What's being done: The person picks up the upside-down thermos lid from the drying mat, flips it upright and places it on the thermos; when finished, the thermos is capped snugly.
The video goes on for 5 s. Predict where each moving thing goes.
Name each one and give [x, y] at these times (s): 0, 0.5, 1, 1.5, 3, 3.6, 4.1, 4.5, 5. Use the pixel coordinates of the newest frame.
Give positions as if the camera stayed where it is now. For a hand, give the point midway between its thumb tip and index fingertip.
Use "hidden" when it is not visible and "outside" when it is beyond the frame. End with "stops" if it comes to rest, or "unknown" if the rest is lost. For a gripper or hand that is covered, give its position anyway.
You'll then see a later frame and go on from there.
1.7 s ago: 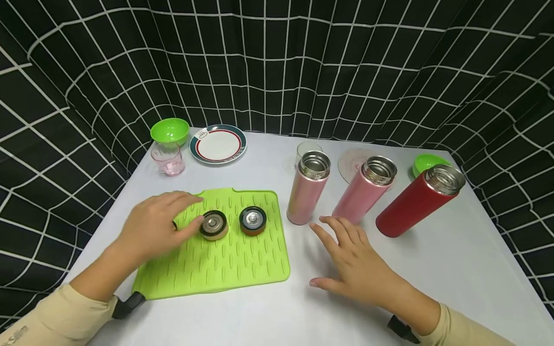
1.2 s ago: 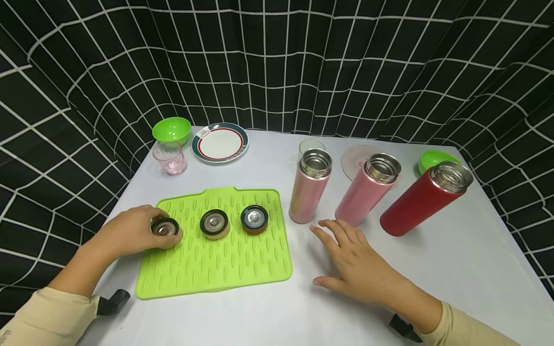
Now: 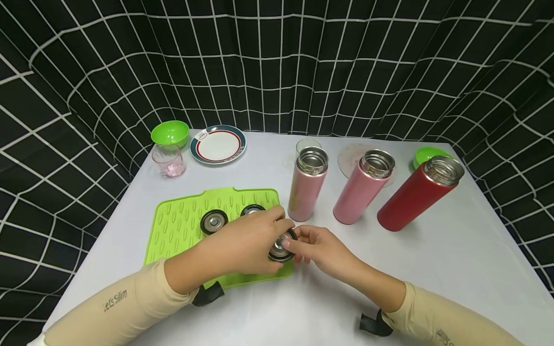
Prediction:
pink thermos lid with steel top: [282, 245] [285, 225] [286, 195] [317, 148] [315, 153] stops
left hand: [290, 249] [290, 230] [300, 202] [324, 153] stops
right hand: [290, 245] [296, 230] [311, 213] [309, 192] [305, 192] stops

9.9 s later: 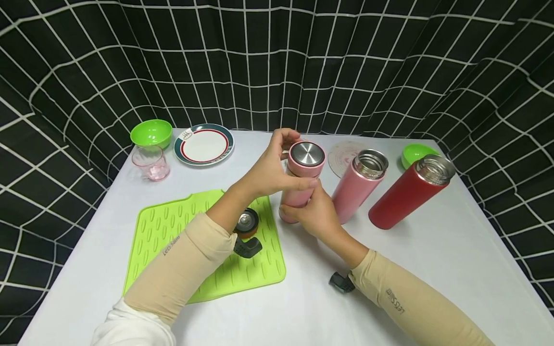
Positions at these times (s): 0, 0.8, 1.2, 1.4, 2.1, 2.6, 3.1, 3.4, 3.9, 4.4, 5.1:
left hand: [313, 156] [317, 159] [314, 159] [314, 161] [315, 158] [315, 160] [319, 159] [318, 160] [319, 160] [286, 168] [212, 227]
right hand: [296, 193] [295, 194] [293, 194] [294, 195] [294, 197] [294, 196] [293, 199] [295, 199] [294, 195] [309, 204] [311, 257]

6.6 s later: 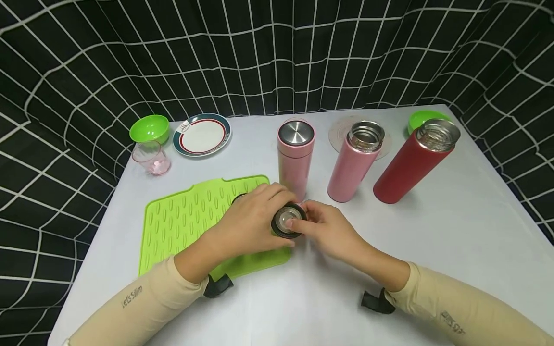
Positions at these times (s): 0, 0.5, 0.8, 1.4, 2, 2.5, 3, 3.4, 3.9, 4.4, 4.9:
pink thermos lid with steel top: [288, 220] [290, 224] [291, 224] [280, 218] [264, 197] [317, 189] [327, 194] stops
pink thermos bottle: [354, 163] [354, 163] [354, 163] [354, 163] [346, 181] [317, 227] stops
left hand: [301, 224] [303, 227] [305, 227] [291, 222] [277, 200] [329, 194] [340, 197] stops
right hand: [295, 223] [303, 226] [306, 227] [360, 177] [337, 196] [313, 235] stops

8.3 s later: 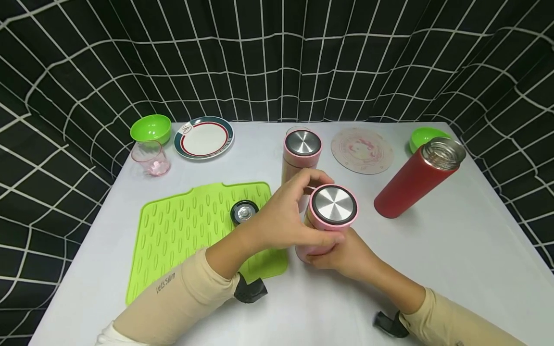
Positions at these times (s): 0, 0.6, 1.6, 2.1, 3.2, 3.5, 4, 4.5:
pink thermos lid with steel top: [332, 209] [332, 210] [333, 209] [332, 208] [334, 207] [335, 207] [354, 199] [366, 154]
pink thermos bottle: [317, 240] [317, 240] [318, 242] [318, 239] [319, 240] [319, 241] [339, 222] [351, 184]
left hand: [342, 209] [340, 209] [336, 209] [344, 212] [345, 213] [346, 213] [287, 219] [248, 209]
right hand: [314, 250] [313, 251] [313, 247] [313, 247] [314, 247] [315, 244] [330, 236] [344, 199]

